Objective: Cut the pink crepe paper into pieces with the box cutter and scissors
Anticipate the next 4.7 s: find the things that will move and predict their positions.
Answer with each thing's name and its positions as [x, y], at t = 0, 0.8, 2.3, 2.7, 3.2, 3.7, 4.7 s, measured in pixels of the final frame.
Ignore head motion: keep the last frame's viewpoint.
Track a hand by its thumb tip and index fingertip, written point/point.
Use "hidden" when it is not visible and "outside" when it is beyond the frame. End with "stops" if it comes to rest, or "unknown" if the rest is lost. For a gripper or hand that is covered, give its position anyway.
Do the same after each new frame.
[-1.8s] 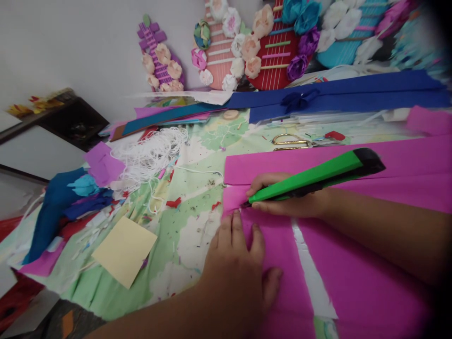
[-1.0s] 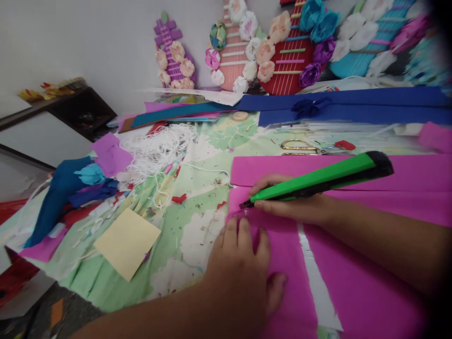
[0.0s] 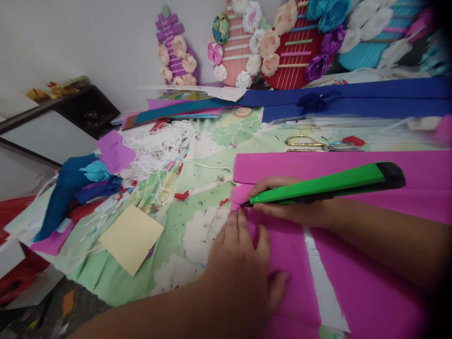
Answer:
green and black box cutter: [325, 186] [324, 180] [315, 179] [313, 186] [313, 179] [313, 176] [320, 174]
large pink crepe paper sheet: [371, 275] [365, 268] [357, 263] [358, 267] [355, 263] stops
right hand: [257, 207]/[247, 198] [257, 204]/[247, 194] [252, 205]/[241, 195] [250, 207]/[240, 200] [250, 207]/[240, 196] [250, 203]/[239, 189] [254, 200]/[245, 193]

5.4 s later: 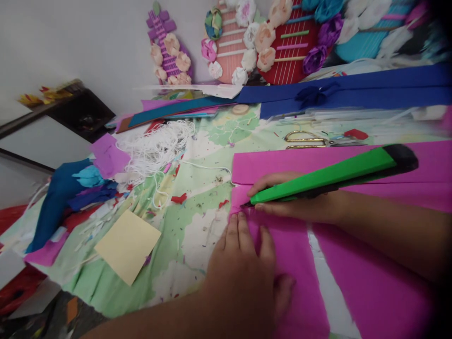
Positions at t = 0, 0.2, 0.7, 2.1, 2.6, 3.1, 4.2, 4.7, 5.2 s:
green and black box cutter: [332, 176] [337, 175] [333, 176] [339, 155] [279, 187] [270, 189] [252, 197] [252, 194] [270, 190]
large pink crepe paper sheet: [371, 266] [369, 264] [370, 263] [376, 253] [446, 290] hidden outside outside outside
left hand: [291, 278]/[264, 229] [290, 277]/[264, 229] [292, 275]/[263, 229] [292, 278]/[270, 230] outside/[318, 260] unknown
right hand: [259, 208]/[247, 200] [260, 206]/[249, 197] [261, 206]/[250, 201] [271, 180]/[262, 174] [259, 176]/[255, 155] [250, 180]/[249, 156] [236, 192]/[235, 161] [235, 191]/[236, 160] [247, 182]/[245, 153]

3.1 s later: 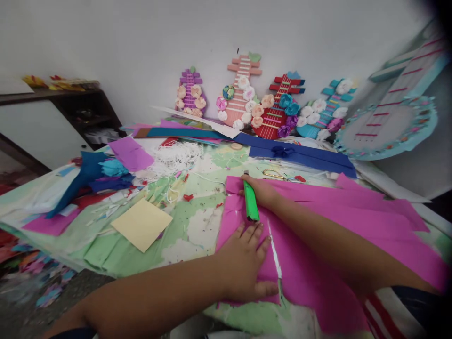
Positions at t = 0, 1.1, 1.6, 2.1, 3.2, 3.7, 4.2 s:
green and black box cutter: [251, 201] [240, 203] [240, 201] [251, 199] [303, 193] [305, 190] [304, 188]
large pink crepe paper sheet: hidden [333, 227] [330, 226] [332, 229] [345, 230] stops
right hand: [240, 192]/[241, 178] [231, 198]/[232, 179] [230, 197]/[233, 178] [239, 192]/[240, 175] [283, 181]/[279, 179] [287, 177]/[279, 178] [287, 178]/[277, 178]

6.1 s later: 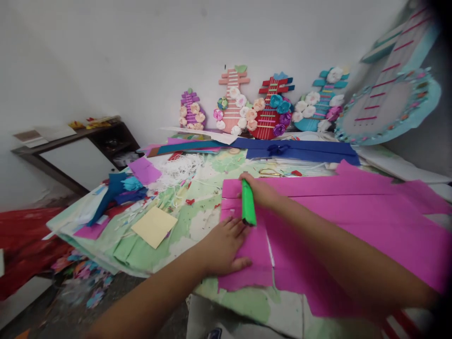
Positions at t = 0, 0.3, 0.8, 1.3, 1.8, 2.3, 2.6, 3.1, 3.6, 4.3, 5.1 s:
green and black box cutter: [248, 202] [238, 200] [238, 199] [239, 200] [239, 201] [261, 179] [261, 177] [263, 177] [262, 179] [240, 203] [241, 201]
large pink crepe paper sheet: [328, 215] [317, 212] [302, 207] [298, 205] [296, 202] [310, 207] [313, 206] [312, 203] [308, 202] stops
left hand: [252, 265]/[252, 230] [252, 270]/[251, 230] [254, 274]/[254, 232] [253, 275]/[254, 232] [252, 278]/[253, 233] [225, 209]/[227, 212] [227, 207]/[225, 213] [227, 209]/[227, 211] [229, 209]/[227, 211] [251, 261]/[251, 232] [251, 261]/[251, 233]
right hand: [237, 196]/[239, 181] [230, 200]/[231, 182] [230, 200]/[232, 180] [230, 199]/[232, 180] [231, 199]/[232, 181] [247, 175]/[251, 167] [249, 175]/[252, 167] [249, 174]/[251, 167] [247, 176]/[250, 168] [231, 205]/[229, 183] [232, 201]/[231, 181]

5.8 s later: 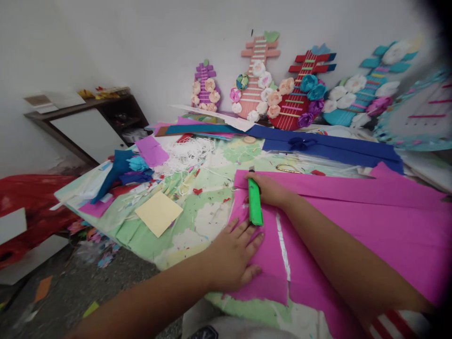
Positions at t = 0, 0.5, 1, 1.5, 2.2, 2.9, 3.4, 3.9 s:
green and black box cutter: [255, 201] [259, 197] [277, 178] [337, 205] [346, 211] stops
large pink crepe paper sheet: [339, 214] [339, 213] [347, 212] [345, 254] [365, 281] [341, 243] [337, 242] [334, 243]
left hand: [263, 271]/[264, 234] [259, 255]/[259, 231] [247, 219]/[244, 220] [269, 317]/[264, 249] [245, 292]/[256, 283] [262, 155]/[258, 155] [263, 159]/[259, 160] [258, 164]/[253, 163]
right hand: [246, 200]/[244, 177] [249, 196]/[246, 174] [261, 179]/[258, 167] [340, 197]/[330, 179] [377, 224]/[360, 207] unknown

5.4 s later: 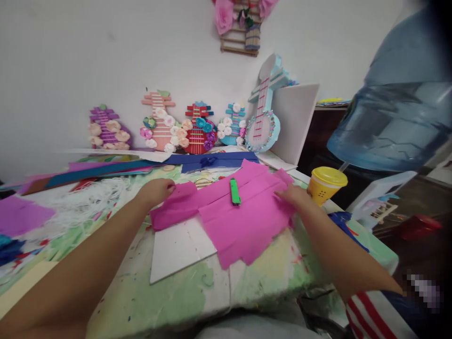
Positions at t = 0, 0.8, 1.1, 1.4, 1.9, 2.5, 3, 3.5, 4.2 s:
large pink crepe paper sheet: [238, 211] [229, 210] [229, 205] [231, 213] [235, 223] [228, 217] [223, 223] [214, 217] [208, 217]
gold-handled scissors: [208, 183] [202, 179] [209, 141] [208, 191] [213, 227] [214, 217] [216, 213] [220, 210] [211, 207]
left hand: [174, 187]/[172, 192] [172, 186]/[171, 192] [169, 192]/[168, 200] [178, 258]/[176, 266] [183, 305]/[186, 306] [179, 304]/[191, 294] [176, 290]/[184, 284] [159, 260]/[167, 258] [170, 274]/[179, 275]
right hand: [275, 190]/[286, 188] [202, 183]/[204, 180] [207, 144]/[206, 140] [217, 198]/[216, 204] [228, 225]/[228, 234] [220, 220]/[225, 219] [223, 217]/[220, 206] [224, 209]/[221, 203] [210, 208]/[211, 204]

